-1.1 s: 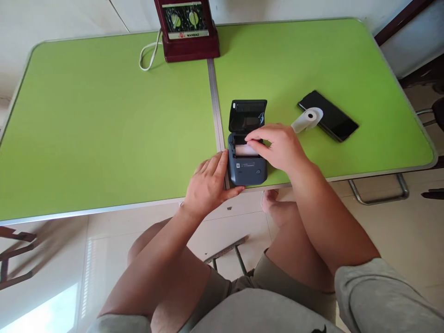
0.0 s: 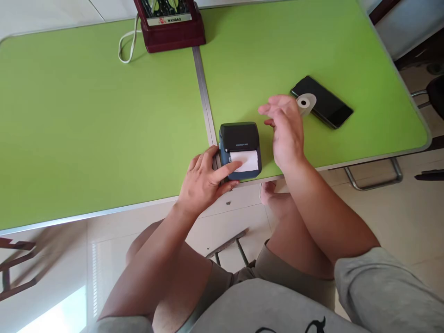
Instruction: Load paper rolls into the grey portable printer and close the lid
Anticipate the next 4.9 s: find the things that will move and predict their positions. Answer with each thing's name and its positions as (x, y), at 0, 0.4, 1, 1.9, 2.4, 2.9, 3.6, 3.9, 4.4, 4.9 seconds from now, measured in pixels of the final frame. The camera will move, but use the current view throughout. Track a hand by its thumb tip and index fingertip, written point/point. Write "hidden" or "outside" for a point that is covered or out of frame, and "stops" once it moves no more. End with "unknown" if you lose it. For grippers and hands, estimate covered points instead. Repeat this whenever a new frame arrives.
white paper roll with wide black core: (243, 160) (243, 159) (243, 159) (243, 159) (243, 159) (238, 142) (309, 100) (278, 121) (270, 116) (270, 116)
left hand: (237, 182)/(239, 162) (239, 182)/(229, 145) (242, 180)/(217, 142) stops
right hand: (271, 110)/(265, 100) (244, 143)/(243, 125) (253, 127)/(249, 128) (243, 149)/(246, 119) (248, 123)/(246, 118) (245, 140)/(237, 135) (309, 97)/(295, 85) (261, 118)/(273, 127) (276, 118)/(283, 95) (286, 116)/(301, 91)

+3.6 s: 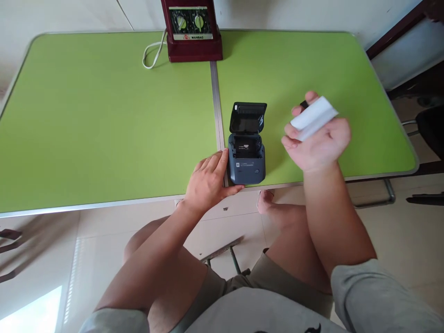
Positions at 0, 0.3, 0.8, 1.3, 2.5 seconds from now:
white paper roll with wide black core: (314, 118) (284, 134) (278, 128) stops
white paper roll with narrow core: (307, 122) (307, 122) (307, 122) (305, 124) (243, 147)
right hand: (313, 116)/(302, 104) (268, 129)/(279, 139) (282, 131)/(290, 111) (290, 129)/(305, 109) (247, 144)/(246, 147)

